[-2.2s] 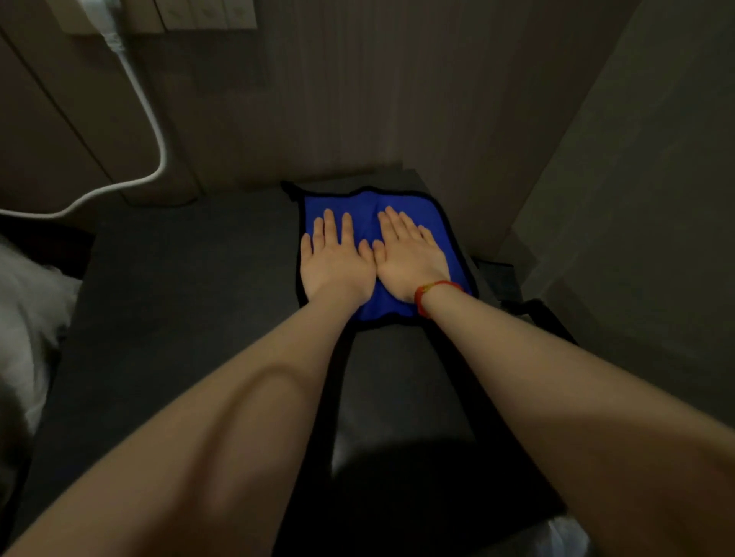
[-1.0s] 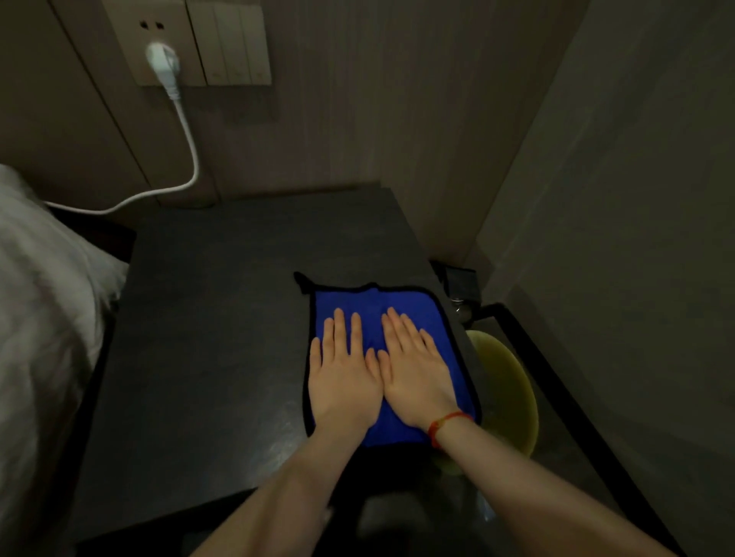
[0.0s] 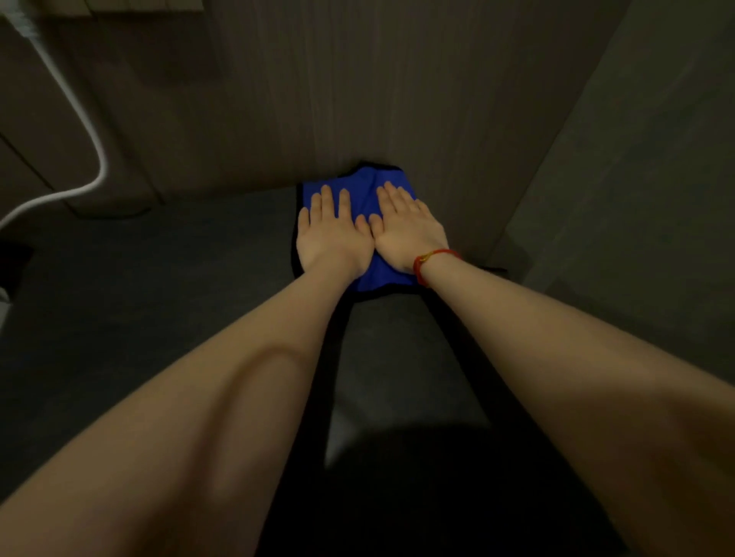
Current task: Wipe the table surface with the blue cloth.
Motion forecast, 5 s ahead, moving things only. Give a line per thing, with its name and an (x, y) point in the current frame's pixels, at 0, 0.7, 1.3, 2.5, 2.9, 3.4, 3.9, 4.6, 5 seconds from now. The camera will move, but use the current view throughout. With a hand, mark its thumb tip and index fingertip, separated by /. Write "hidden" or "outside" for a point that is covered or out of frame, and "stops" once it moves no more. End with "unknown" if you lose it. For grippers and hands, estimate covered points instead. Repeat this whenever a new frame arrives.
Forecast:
blue cloth with black trim: (367, 227) (455, 435) (456, 445) (218, 537) (225, 547) (266, 508) (219, 521) (282, 493) (402, 323)
left hand: (359, 213)/(339, 185) (469, 464)/(427, 389) outside/(466, 486) outside outside outside outside outside/(165, 532) (356, 334)/(330, 326)
right hand: (374, 214)/(383, 185) (481, 471)/(479, 393) outside/(544, 491) outside outside outside/(390, 522) outside (292, 504)/(299, 540) (438, 306)/(448, 307)

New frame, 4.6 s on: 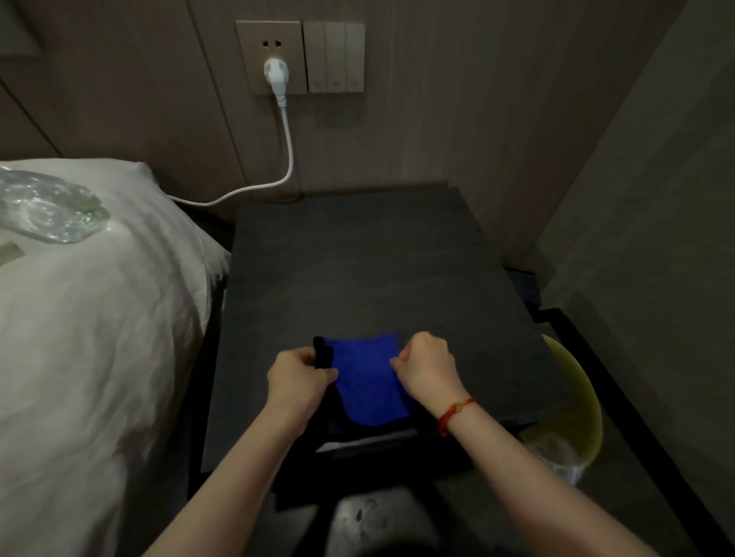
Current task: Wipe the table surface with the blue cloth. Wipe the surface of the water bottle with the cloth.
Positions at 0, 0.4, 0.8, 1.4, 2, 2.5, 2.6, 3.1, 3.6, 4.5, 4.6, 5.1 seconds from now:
blue cloth with black trim: (367, 381) (451, 293) (461, 277) (481, 276) (481, 276) (481, 276) (481, 276) (481, 276) (469, 272) (455, 264) (455, 237) (403, 169)
clear water bottle with green cap: (34, 204) (34, 204) (34, 204) (34, 204) outside outside (2, 184) (97, 183) (331, 223) (360, 239) (364, 239) (398, 211)
left hand: (335, 370)/(334, 354) (431, 278)/(413, 275) (442, 262)/(433, 258) (321, 222)/(322, 212) outside outside/(30, 201) outside/(0, 185) (78, 141)/(83, 165) (345, 217)/(332, 203) (379, 233)/(370, 212) (384, 235)/(375, 214) (424, 216)/(416, 166)
right hand: (394, 355)/(398, 369) (480, 270)/(486, 273) (493, 255)/(495, 260) (382, 196)/(374, 201) (15, 207)/(72, 174) (28, 225)/(72, 194) (11, 212)/(69, 209) (109, 198)/(111, 211) (446, 268)/(447, 279) (470, 227)/(467, 230) (474, 189)/(461, 189) (441, 110)/(422, 125)

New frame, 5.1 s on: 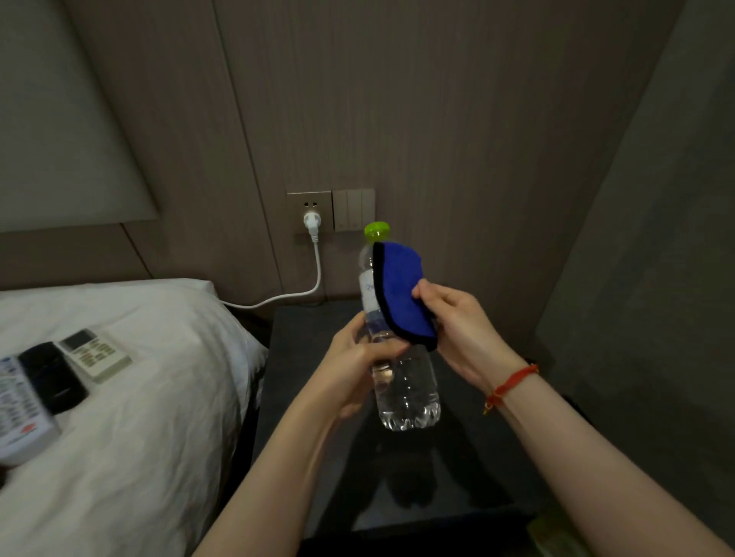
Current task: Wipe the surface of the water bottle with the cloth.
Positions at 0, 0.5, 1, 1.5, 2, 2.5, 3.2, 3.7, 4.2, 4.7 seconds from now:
blue cloth with black trim: (403, 293) (409, 264) (399, 303) (397, 329) (383, 394) (391, 343) (362, 354) (395, 424) (411, 353) (402, 354)
clear water bottle with green cap: (396, 335) (396, 333) (379, 325) (361, 329) (338, 300) (336, 334) (319, 322) (323, 326) (336, 341) (310, 345)
left hand: (409, 350)/(405, 312) (417, 357)/(410, 295) (399, 364)/(388, 299) (380, 376)/(376, 309) (371, 320)/(360, 286) (329, 289)/(360, 282) (313, 288)/(344, 282) (294, 281)/(328, 277) (322, 306)/(347, 305) (294, 301)/(334, 298)
right hand: (417, 283)/(406, 294) (389, 253)/(397, 244) (371, 286)/(375, 277) (372, 320)/(350, 310) (353, 379)/(367, 354) (369, 328)/(356, 326) (335, 362)/(336, 286) (381, 389)/(367, 399) (365, 375)/(416, 301) (373, 322)/(395, 319)

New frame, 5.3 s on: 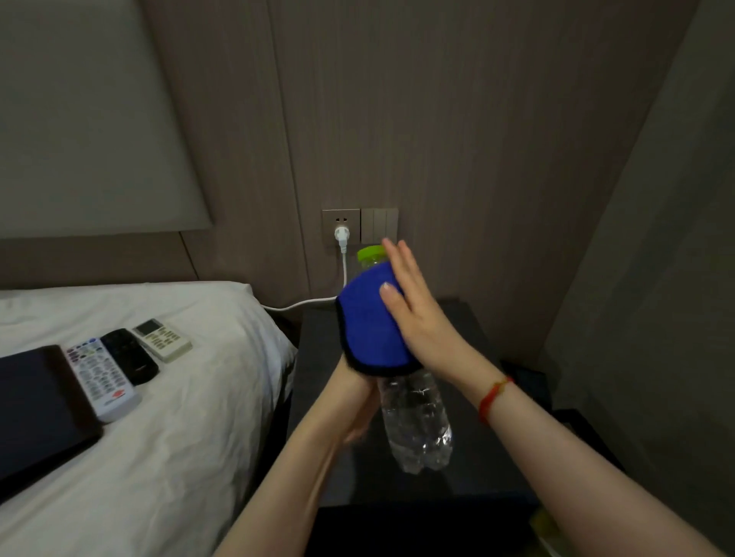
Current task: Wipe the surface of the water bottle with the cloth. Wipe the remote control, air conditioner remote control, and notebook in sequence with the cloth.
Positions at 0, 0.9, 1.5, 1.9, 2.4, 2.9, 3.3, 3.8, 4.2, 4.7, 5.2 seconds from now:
blue cloth with black trim: (376, 322) (393, 378) (479, 288) (493, 287) (488, 288) (448, 288) (351, 296) (268, 310) (264, 311) (274, 304) (317, 288)
clear water bottle with green cap: (402, 379) (370, 304) (400, 262) (415, 276) stops
small white air conditioner remote: (161, 340) (161, 340) (161, 340) (161, 340) (161, 340) (161, 340) (161, 340) (150, 327) (198, 321) (251, 300) (302, 323)
left hand: (396, 336)/(402, 318) (387, 305)/(378, 281) (419, 273)/(388, 236) (431, 285)/(404, 256) (427, 289)/(400, 262) (401, 285)/(376, 261) (256, 288)/(249, 278) (189, 334)/(159, 339) (213, 323)/(201, 326) (279, 318)/(262, 306) (329, 353)/(313, 322)
right hand: (376, 279)/(383, 232) (402, 350)/(382, 349) (497, 258)/(485, 270) (513, 263)/(498, 270) (505, 267)/(492, 274) (464, 261)/(452, 271) (363, 263)/(353, 274) (278, 273)/(265, 287) (275, 278)/(261, 290) (265, 283)/(271, 267) (307, 268)/(310, 274)

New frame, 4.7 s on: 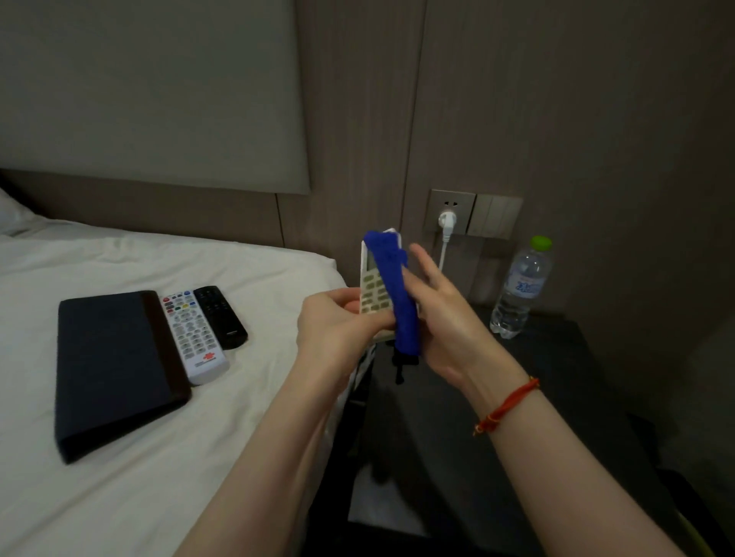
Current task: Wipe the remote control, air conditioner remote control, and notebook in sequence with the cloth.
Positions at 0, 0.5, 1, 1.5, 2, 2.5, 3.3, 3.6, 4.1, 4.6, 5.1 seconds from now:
blue cloth with black trim: (396, 293) (454, 283) (486, 309) (511, 364) (502, 386) (524, 384) (502, 373) (521, 373) (516, 411) (510, 381) (588, 314)
small white air conditioner remote: (376, 285) (447, 330) (490, 340) (518, 336) (517, 319) (522, 331) (522, 333) (546, 339) (532, 344) (513, 324) (492, 323)
left hand: (405, 312)/(386, 293) (474, 373)/(454, 327) (515, 375)/(498, 337) (522, 399)/(515, 350) (532, 306)/(511, 324) (497, 305)/(510, 322) (496, 337)/(509, 336) (535, 341)/(496, 327) (509, 320)/(487, 326) (503, 326)/(487, 324) (489, 312)/(460, 315)
right hand: (395, 266)/(395, 247) (450, 256)/(446, 264) (468, 295)/(466, 298) (499, 341)/(467, 336) (483, 375)/(486, 362) (500, 392)/(521, 325) (487, 374)/(483, 304) (495, 380)/(522, 322) (498, 399)/(504, 356) (495, 363)/(487, 334) (609, 277)/(591, 279)

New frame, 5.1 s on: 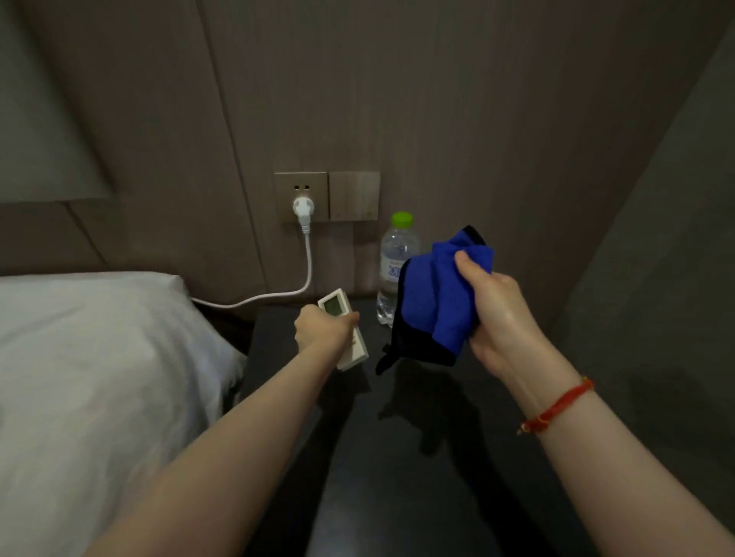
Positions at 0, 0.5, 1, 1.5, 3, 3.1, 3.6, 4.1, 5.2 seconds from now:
blue cloth with black trim: (440, 299) (456, 317) (454, 321) (362, 322) (159, 382) (165, 379) (233, 396) (335, 334) (345, 420)
small white air conditioner remote: (343, 328) (369, 318) (372, 324) hidden (265, 359) (265, 359) hidden hidden hidden
black remote control: hidden hidden hidden hidden (15, 396) (20, 395) (97, 402) (261, 474) (341, 349)
left hand: (357, 308)/(329, 317) (375, 309)/(352, 314) (364, 311)/(355, 317) (274, 329)/(270, 315) (73, 406)/(49, 407) (99, 411)/(94, 399) (239, 449)/(209, 412) (357, 484)/(334, 373) (280, 460)/(281, 360)
right hand: (452, 253)/(438, 257) (464, 282)/(454, 282) (462, 288)/(452, 288) (366, 279)/(355, 282) (148, 327)/(138, 330) (159, 322)/(141, 326) (223, 369)/(172, 361) (332, 307)/(324, 300) (334, 400)/(326, 381)

